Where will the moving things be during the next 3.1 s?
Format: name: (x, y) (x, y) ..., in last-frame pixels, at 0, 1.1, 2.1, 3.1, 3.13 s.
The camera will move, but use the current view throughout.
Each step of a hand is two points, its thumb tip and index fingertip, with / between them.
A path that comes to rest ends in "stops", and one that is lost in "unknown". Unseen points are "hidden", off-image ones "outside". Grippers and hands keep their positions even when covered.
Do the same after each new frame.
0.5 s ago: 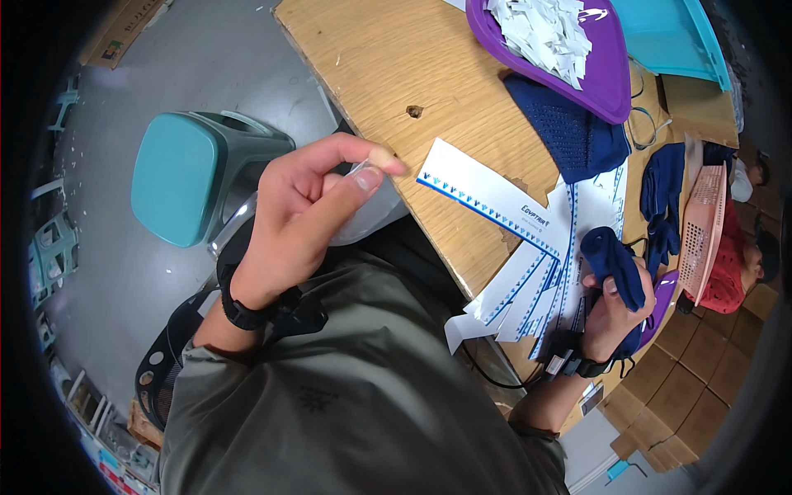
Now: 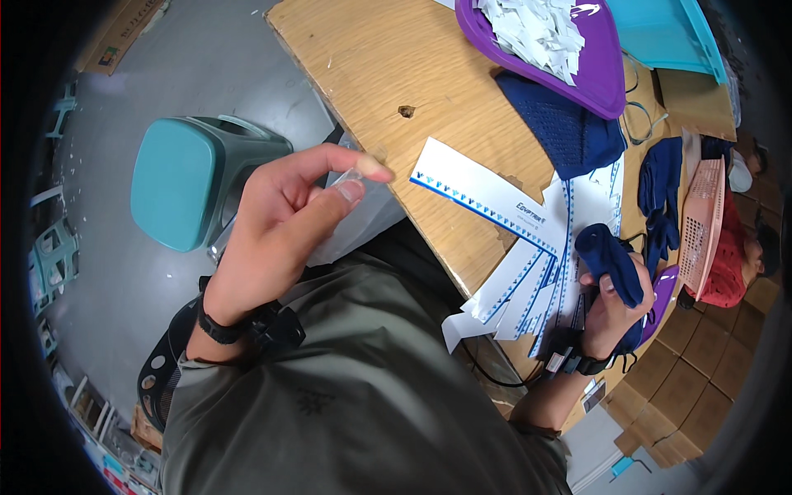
clear plastic film: (355, 217) (359, 181) hidden (279, 108) (283, 108)
left hand: (353, 187)/(378, 178) (343, 199)/(350, 172) (369, 175)/(376, 150) (300, 99)/(309, 79) (298, 100)/(310, 79)

